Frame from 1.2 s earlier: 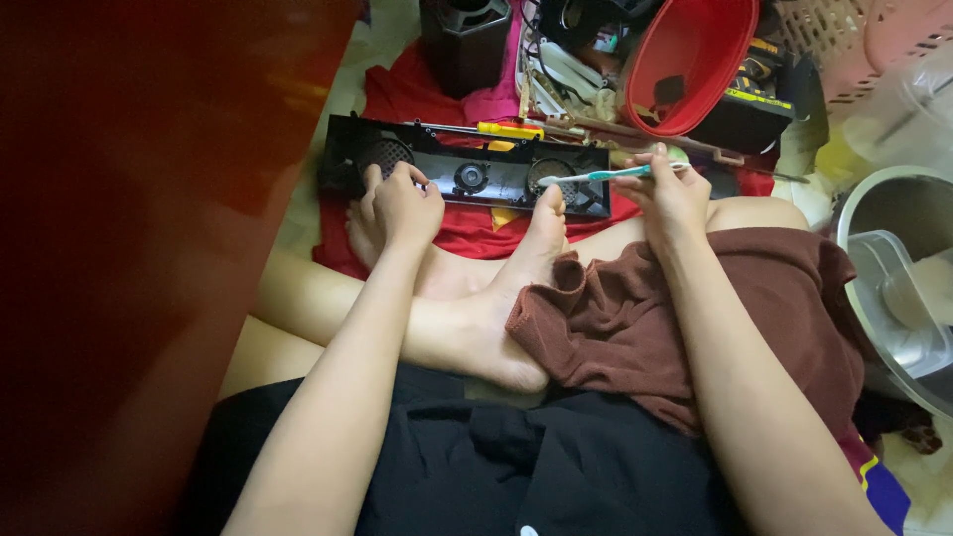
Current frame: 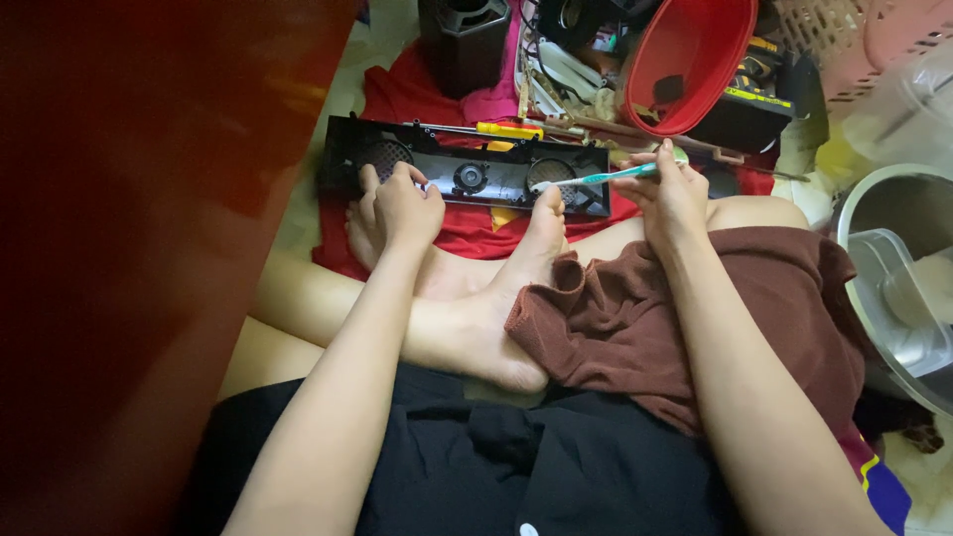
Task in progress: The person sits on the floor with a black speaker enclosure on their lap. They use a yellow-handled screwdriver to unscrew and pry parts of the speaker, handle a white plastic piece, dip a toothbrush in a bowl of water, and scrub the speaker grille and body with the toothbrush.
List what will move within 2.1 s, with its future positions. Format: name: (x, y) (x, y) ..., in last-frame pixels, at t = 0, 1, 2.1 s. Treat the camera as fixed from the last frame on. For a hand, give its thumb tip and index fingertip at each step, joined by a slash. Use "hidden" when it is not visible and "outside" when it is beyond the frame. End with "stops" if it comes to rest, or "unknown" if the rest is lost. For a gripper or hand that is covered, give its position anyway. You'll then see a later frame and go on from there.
right hand: (674, 139)/(640, 155) (710, 137)/(645, 151) (709, 143)/(647, 154)

